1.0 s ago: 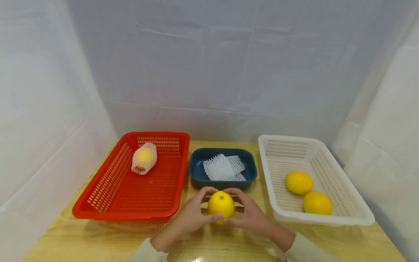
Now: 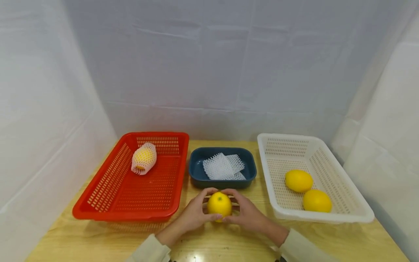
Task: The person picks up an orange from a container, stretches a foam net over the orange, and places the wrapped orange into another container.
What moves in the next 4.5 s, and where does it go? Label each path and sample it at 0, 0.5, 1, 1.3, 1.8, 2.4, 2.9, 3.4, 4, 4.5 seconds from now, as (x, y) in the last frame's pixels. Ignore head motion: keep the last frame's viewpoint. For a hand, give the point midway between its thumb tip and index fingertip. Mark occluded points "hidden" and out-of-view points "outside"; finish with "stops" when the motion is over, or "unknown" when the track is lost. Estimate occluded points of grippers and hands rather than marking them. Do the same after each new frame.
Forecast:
white foam net: (217, 167) (217, 167) (217, 167) (217, 167) (217, 167) (219, 167) (220, 160) (220, 158) (218, 177) (216, 185)
left hand: (215, 199) (215, 202) (216, 204) (216, 204) (216, 204) (216, 204) (216, 203) (205, 180) (199, 167) (196, 168)
right hand: (216, 201) (215, 179) (216, 149) (218, 148) (222, 161) (222, 166) (221, 155) (223, 152) (223, 173) (222, 151)

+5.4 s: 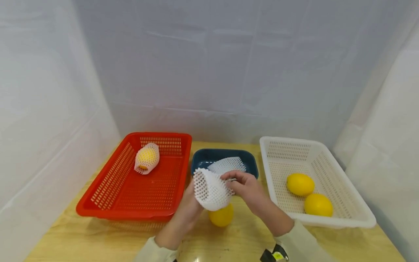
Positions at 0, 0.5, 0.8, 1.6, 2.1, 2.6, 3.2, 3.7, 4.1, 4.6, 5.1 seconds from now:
yellow orange: (221, 214) (221, 214) (221, 214) (221, 211) (222, 212) (223, 211) (226, 201) (228, 199) stops
white foam net: (213, 189) (221, 197) (220, 207) (221, 209) (222, 211) (222, 210) (226, 199) stops
left hand: (202, 172) (207, 194) (206, 200) (205, 202) (208, 202) (208, 201) (208, 190) (209, 190) (208, 187) stops
right hand: (218, 180) (222, 193) (224, 198) (226, 201) (224, 199) (225, 198) (227, 192) (229, 186) stops

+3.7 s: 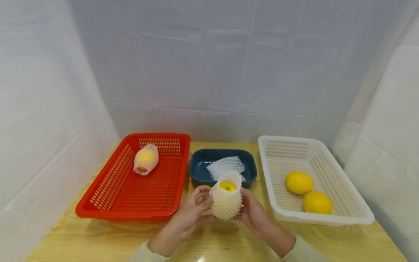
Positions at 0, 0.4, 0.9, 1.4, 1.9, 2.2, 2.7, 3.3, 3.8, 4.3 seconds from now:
yellow orange: (227, 198) (226, 197) (224, 196) (227, 195) (226, 193) (228, 194) (226, 195) (221, 199) (217, 195) (220, 195)
white foam net: (227, 197) (227, 195) (224, 196) (227, 196) (226, 196) (228, 196) (227, 198) (221, 200) (217, 196) (220, 196)
right hand: (228, 186) (228, 185) (227, 186) (229, 186) (230, 185) (231, 183) (228, 190) (225, 192) (220, 191) (221, 191)

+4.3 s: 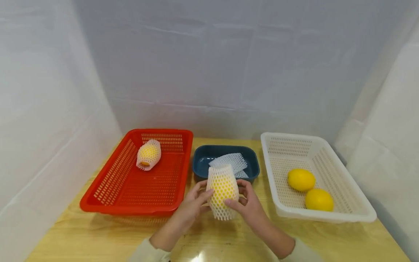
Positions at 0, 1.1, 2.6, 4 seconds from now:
yellow orange: (223, 191) (223, 195) (213, 183) (170, 151)
white foam net: (223, 192) (224, 196) (213, 183) (171, 152)
left hand: (208, 182) (212, 187) (206, 175) (164, 144)
right hand: (224, 187) (226, 189) (213, 183) (167, 191)

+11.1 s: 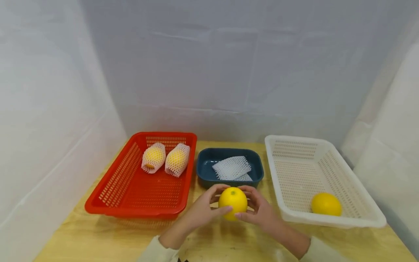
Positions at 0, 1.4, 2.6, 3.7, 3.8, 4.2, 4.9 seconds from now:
yellow orange: (233, 203) (228, 212) stops
white foam net: (232, 168) (232, 168) (232, 168) (229, 166) (230, 164) (229, 155) (233, 188)
left hand: (225, 193) (221, 203) (222, 206) (222, 206) (222, 205) (215, 195) (212, 179)
right hand: (229, 197) (227, 197) (232, 159) (234, 159) (234, 156) (235, 151) (230, 185)

